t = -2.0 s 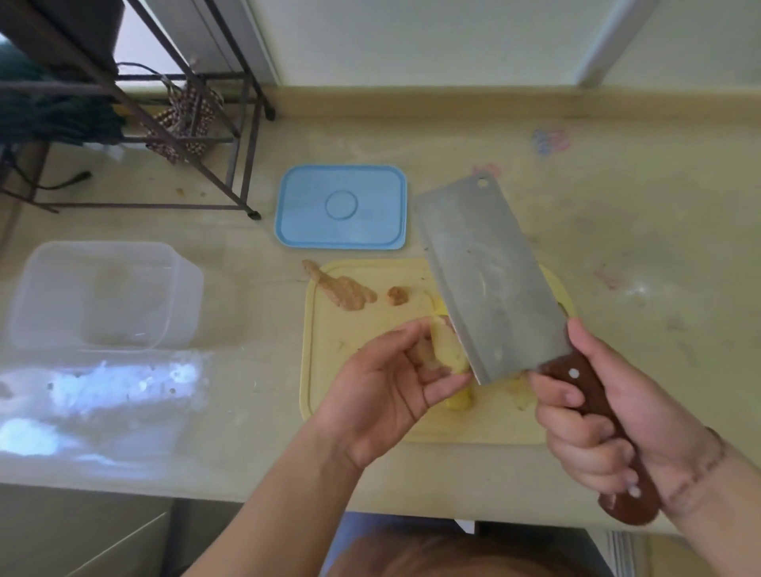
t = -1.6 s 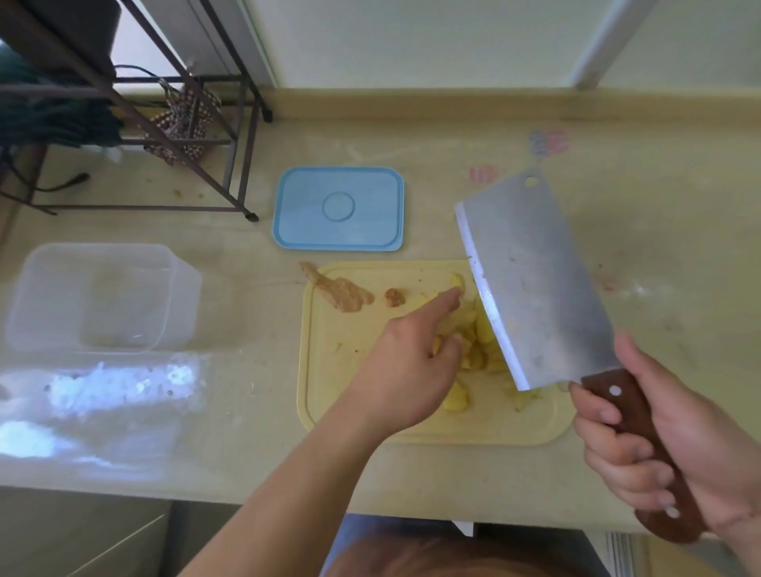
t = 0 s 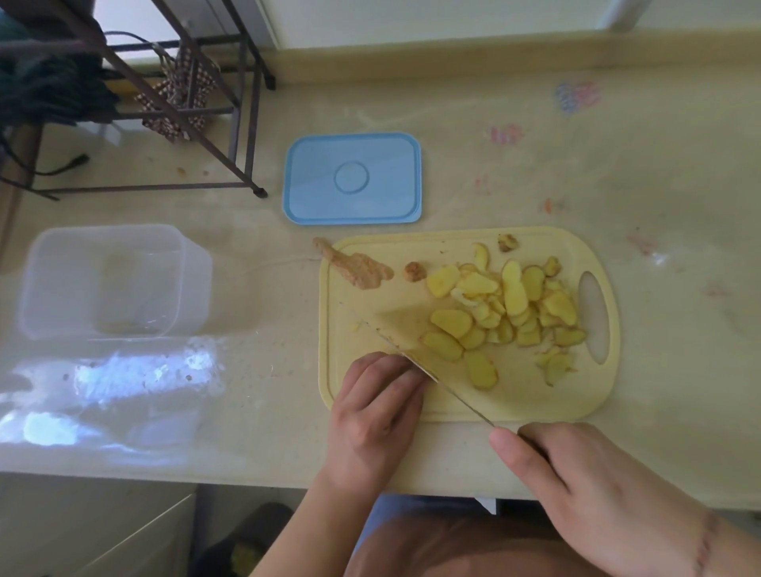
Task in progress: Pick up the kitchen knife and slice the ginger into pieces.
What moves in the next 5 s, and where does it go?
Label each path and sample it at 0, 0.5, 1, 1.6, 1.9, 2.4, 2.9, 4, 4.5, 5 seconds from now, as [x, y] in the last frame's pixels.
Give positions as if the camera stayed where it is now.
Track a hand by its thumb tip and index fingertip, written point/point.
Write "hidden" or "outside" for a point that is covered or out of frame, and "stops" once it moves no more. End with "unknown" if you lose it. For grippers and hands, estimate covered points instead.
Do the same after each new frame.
cleaver with wooden handle: [440, 383] [409, 347] [427, 379] [429, 381] [432, 376] [436, 382] [432, 383] [436, 386] [436, 385] [424, 354]
right hand: [496, 425]/[550, 482] [475, 389]/[511, 444] [500, 446]/[556, 486] [502, 439]/[558, 491] [483, 418]/[535, 469] [517, 449]/[551, 504] [504, 427]/[546, 498] [501, 451]/[558, 488] [497, 430]/[549, 491] [491, 392]/[531, 449]

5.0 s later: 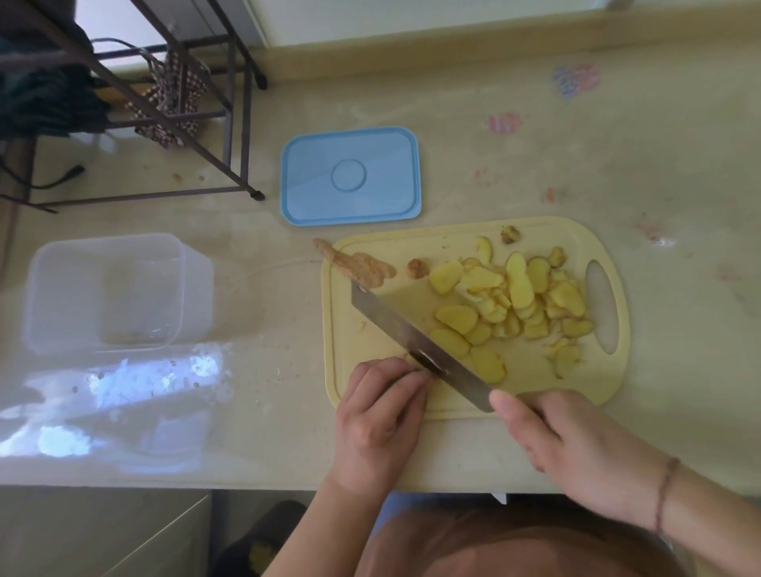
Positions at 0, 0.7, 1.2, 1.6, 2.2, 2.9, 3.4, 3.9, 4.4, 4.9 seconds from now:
cleaver with wooden handle: [430, 353] [433, 382] [427, 379] [434, 382] [445, 381] [445, 385] [444, 382] [445, 380] [441, 378] [450, 341]
chunk of ginger: [421, 363] hidden hidden hidden [416, 364] hidden hidden hidden hidden [408, 406]
right hand: [500, 390]/[543, 445] [514, 448]/[574, 484] [493, 433]/[551, 485] [505, 425]/[572, 485] [516, 427]/[565, 490] [518, 439]/[586, 481] [516, 438]/[586, 482] [523, 436]/[587, 476] [518, 422]/[576, 469] [519, 384]/[565, 433]

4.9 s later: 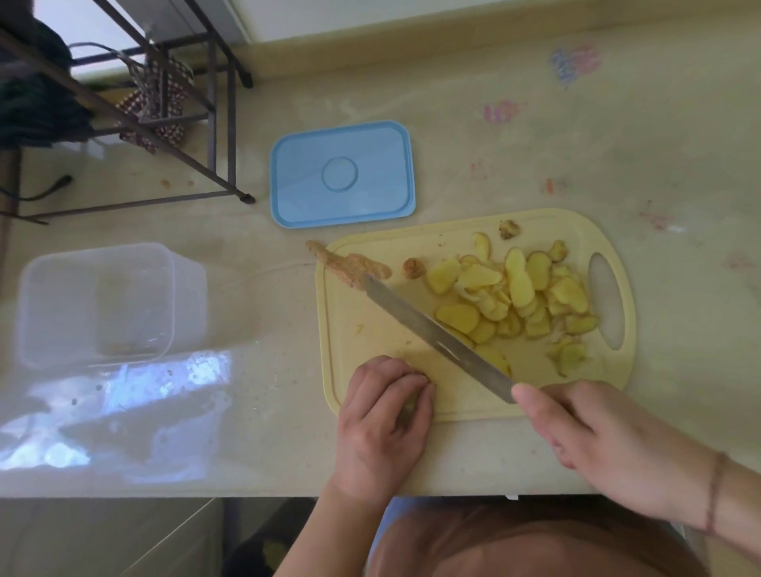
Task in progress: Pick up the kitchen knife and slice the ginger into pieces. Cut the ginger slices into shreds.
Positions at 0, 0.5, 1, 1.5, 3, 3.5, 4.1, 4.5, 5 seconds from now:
cleaver with wooden handle: [447, 345] [435, 382] [436, 383] [430, 379] [563, 323] [574, 356] [428, 374] [454, 374] [444, 377]
left hand: [419, 380]/[416, 380] [417, 378]/[418, 375] [413, 376]/[421, 373] [405, 377]/[415, 375] [397, 285]/[411, 263] [381, 256]/[379, 255] [612, 378]/[551, 324] [586, 362]/[588, 330] [562, 364]/[587, 326]
right hand: [519, 390]/[569, 437] [510, 438]/[576, 472] [514, 442]/[580, 475] [498, 430]/[563, 472] outside/[735, 421] outside/[729, 420] [644, 498]/[595, 372] [631, 484]/[595, 376] [613, 476]/[601, 381]

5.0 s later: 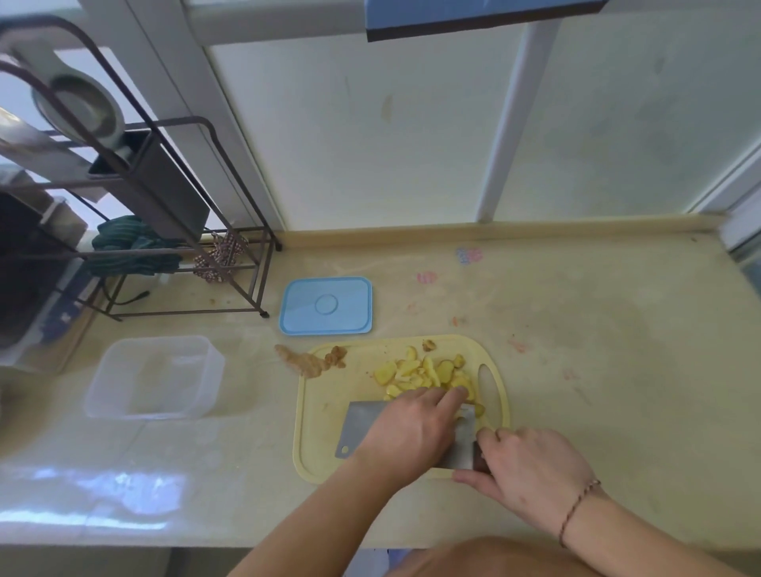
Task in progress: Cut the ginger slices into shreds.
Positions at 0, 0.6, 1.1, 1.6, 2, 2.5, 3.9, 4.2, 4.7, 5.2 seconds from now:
cleaver with wooden handle: [371, 426] [502, 432] [539, 423] [557, 408] [574, 400] [578, 391] [580, 388] [562, 390] [565, 394] [554, 395]
small knobby ginger scrap: [429, 345] [431, 345] [432, 345] [335, 356] stops
left hand: [441, 421]/[459, 400] [410, 344]/[436, 348] [413, 338]/[429, 344] [332, 349]/[337, 345] [432, 332]/[432, 328] [420, 335]/[436, 333] [354, 318]/[358, 313] [321, 340]/[326, 339] [391, 404]/[392, 388] [387, 405]/[388, 400]
right hand: [457, 480]/[472, 440] [558, 467]/[597, 479] [590, 454]/[634, 477] [607, 445]/[642, 488] [622, 448]/[658, 488] [626, 445]/[651, 480] [630, 451]/[656, 482] [621, 452]/[643, 483] [613, 460]/[641, 491] [602, 462]/[632, 492]

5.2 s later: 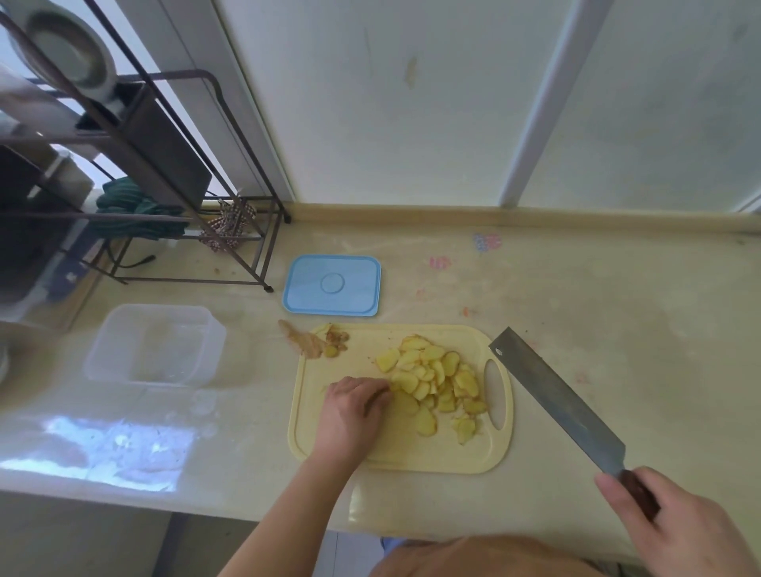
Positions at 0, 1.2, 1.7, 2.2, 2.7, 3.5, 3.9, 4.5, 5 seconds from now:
cleaver with wooden handle: [565, 403] [557, 402] [555, 405] [556, 402] [552, 400] [548, 403] [552, 407] [545, 409] [532, 407]
small stack of ginger slices: hidden [395, 398] [401, 404] [410, 408] [409, 411] [386, 412] stops
left hand: [387, 394]/[388, 388] [391, 401]/[386, 374] [412, 418]/[403, 394] [401, 415]/[411, 402] [403, 421]/[408, 400] [381, 439]/[384, 411] [378, 431]/[378, 397] [384, 419]/[372, 402] [383, 427]/[383, 406]
right hand: [611, 484]/[638, 513] [604, 479]/[635, 509] [606, 479]/[630, 509] [603, 476]/[631, 506] [601, 477]/[624, 504] [598, 478]/[625, 505] [603, 483]/[627, 510] [589, 477]/[618, 510] [585, 483]/[606, 501]

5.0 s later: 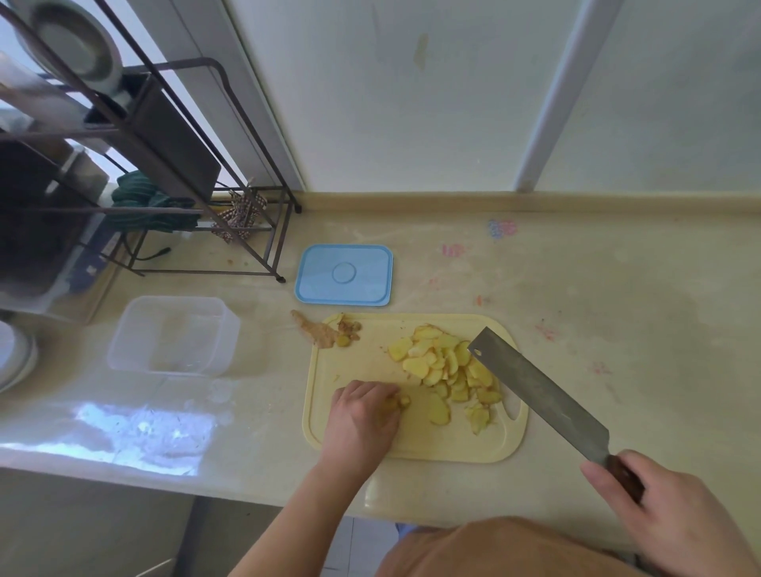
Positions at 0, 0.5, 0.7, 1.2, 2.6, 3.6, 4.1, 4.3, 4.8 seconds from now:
small stack of ginger slices: [397, 402] [391, 405] [383, 408] [386, 408] hidden [382, 415] [387, 413] [388, 410] [366, 394]
left hand: [396, 416]/[396, 395] [394, 416]/[394, 389] [383, 420]/[387, 391] [384, 412]/[387, 385] [440, 449]/[444, 422] [357, 396]/[375, 383] [393, 412]/[382, 410] [389, 405]/[381, 413] [367, 398]/[358, 392]

